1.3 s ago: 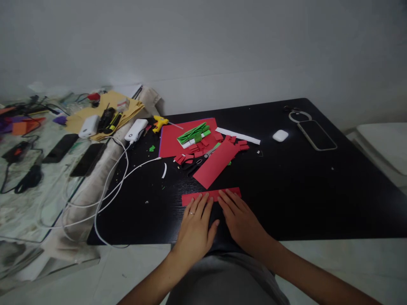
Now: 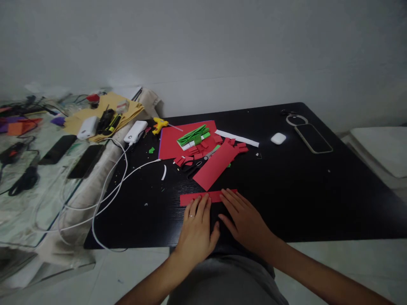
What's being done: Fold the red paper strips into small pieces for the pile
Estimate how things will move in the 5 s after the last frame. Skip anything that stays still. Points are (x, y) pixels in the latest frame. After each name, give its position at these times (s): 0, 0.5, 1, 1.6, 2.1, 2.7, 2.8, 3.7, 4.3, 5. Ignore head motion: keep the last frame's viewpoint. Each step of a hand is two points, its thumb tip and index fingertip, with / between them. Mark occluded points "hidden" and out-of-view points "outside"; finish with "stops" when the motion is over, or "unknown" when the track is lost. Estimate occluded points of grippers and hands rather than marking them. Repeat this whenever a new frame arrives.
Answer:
left hand: (214, 222)/(212, 199) (232, 227)/(231, 204) (232, 227)/(229, 204) (233, 227)/(229, 203) (232, 227)/(229, 203) (212, 222)/(207, 196) (212, 221)/(207, 196) (194, 220)/(187, 195) (195, 221)/(189, 194) (218, 215)/(205, 189)
right hand: (222, 213)/(218, 196) (243, 211)/(225, 199) (240, 214)/(226, 199) (240, 213)/(224, 200) (236, 213)/(221, 198) (219, 215)/(214, 198) (216, 215)/(207, 199) (215, 217)/(215, 193) (222, 216)/(222, 192) (224, 217)/(226, 193)

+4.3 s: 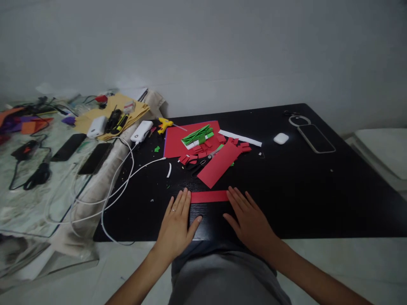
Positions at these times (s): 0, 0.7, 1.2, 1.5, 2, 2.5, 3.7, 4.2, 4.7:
left hand: (199, 217)/(192, 191) (221, 211)/(209, 187) (217, 214)/(209, 189) (200, 211)/(193, 187) (196, 212)/(187, 188) (196, 212)/(187, 188) (199, 208)/(189, 185) (214, 214)/(210, 192) (196, 212)/(192, 189)

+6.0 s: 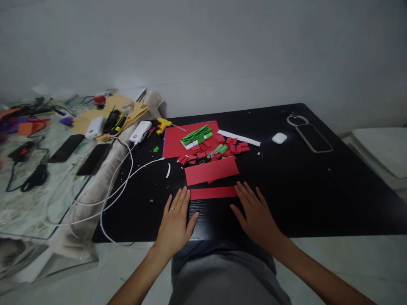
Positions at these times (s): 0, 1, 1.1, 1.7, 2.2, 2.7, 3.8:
long folded red paper strip: (211, 193) (210, 193) (210, 193) (209, 193) (207, 187) (207, 175) (211, 198)
left hand: (196, 212)/(192, 190) (197, 212)/(192, 189) (197, 212)/(192, 189) (183, 198)/(178, 184) (188, 160)/(187, 155) (192, 160)/(188, 154) (208, 180)/(209, 169)
right hand: (233, 205)/(233, 186) (230, 205)/(227, 187) (230, 205)/(227, 188) (224, 192)/(217, 180) (222, 186)/(218, 187) (217, 183)/(210, 174) (210, 176)/(212, 170)

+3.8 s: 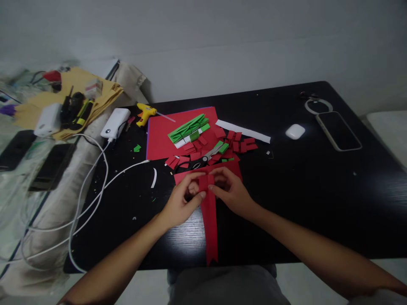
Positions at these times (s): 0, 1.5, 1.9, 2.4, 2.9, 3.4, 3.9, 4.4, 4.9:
long folded red paper strip: (209, 217) (199, 211) (199, 215) (192, 216) (187, 218) (185, 220) (184, 220) (187, 217) (187, 223)
left hand: (204, 192)/(205, 175) (206, 186)/(205, 188) (208, 188)/(206, 190) (210, 190)/(206, 190) (209, 193)/(209, 194) (210, 195)/(209, 196) (210, 195)/(209, 197) (210, 198)/(207, 199) (213, 201)/(209, 212)
right hand: (207, 187)/(209, 177) (204, 202)/(208, 178) (204, 197)/(207, 183) (206, 190)/(208, 184) (210, 184)/(207, 182) (206, 192)/(206, 185) (207, 191)/(206, 185) (207, 195)/(204, 185) (206, 202)/(203, 200)

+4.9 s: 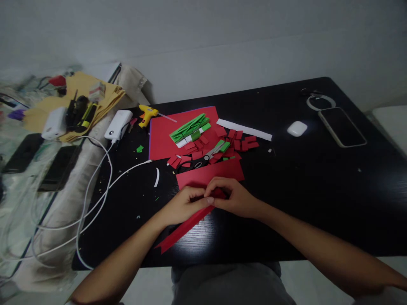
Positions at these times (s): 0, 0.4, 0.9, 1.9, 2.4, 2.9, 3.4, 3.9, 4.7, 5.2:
long folded red paper strip: (190, 221) (188, 220) (188, 222) (187, 217) (187, 215) (186, 212) (191, 212) (204, 219) (210, 218) (212, 218)
left hand: (215, 199)/(212, 210) (214, 200)/(212, 210) (216, 206)/(212, 214) (213, 198)/(211, 203) (212, 198)/(210, 200) (209, 191)/(209, 195) (209, 192)/(205, 198) (213, 191)/(202, 201) (203, 183)/(199, 186) (204, 182)/(199, 186)
right hand: (208, 200)/(206, 198) (208, 200)/(206, 198) (206, 208)/(206, 203) (209, 195)/(206, 192) (207, 190)/(207, 185) (209, 189)/(210, 179) (208, 186)/(212, 179) (207, 186)/(210, 188) (199, 196)/(201, 194) (202, 193)/(203, 199)

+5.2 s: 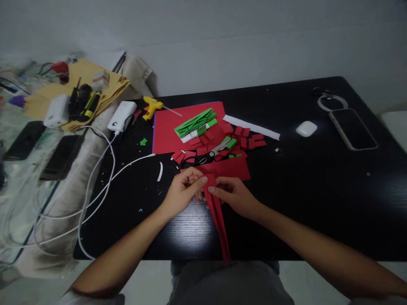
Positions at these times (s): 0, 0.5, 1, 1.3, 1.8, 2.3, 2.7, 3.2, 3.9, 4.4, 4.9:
long folded red paper strip: (217, 214) (219, 215) (217, 223) (217, 223) (218, 225) (217, 226) (219, 225) (217, 221) (216, 225) (216, 229) (213, 227)
left hand: (210, 178)/(204, 182) (211, 180)/(206, 187) (214, 183)/(209, 189) (214, 183)/(209, 189) (216, 185)/(208, 191) (216, 185)/(209, 193) (214, 188)/(211, 181) (212, 186)/(212, 184) stops
right hand: (207, 189)/(207, 195) (210, 184)/(211, 193) (212, 183)/(213, 183) (212, 184)/(214, 183) (212, 184)/(214, 186) (212, 186)/(214, 187) stops

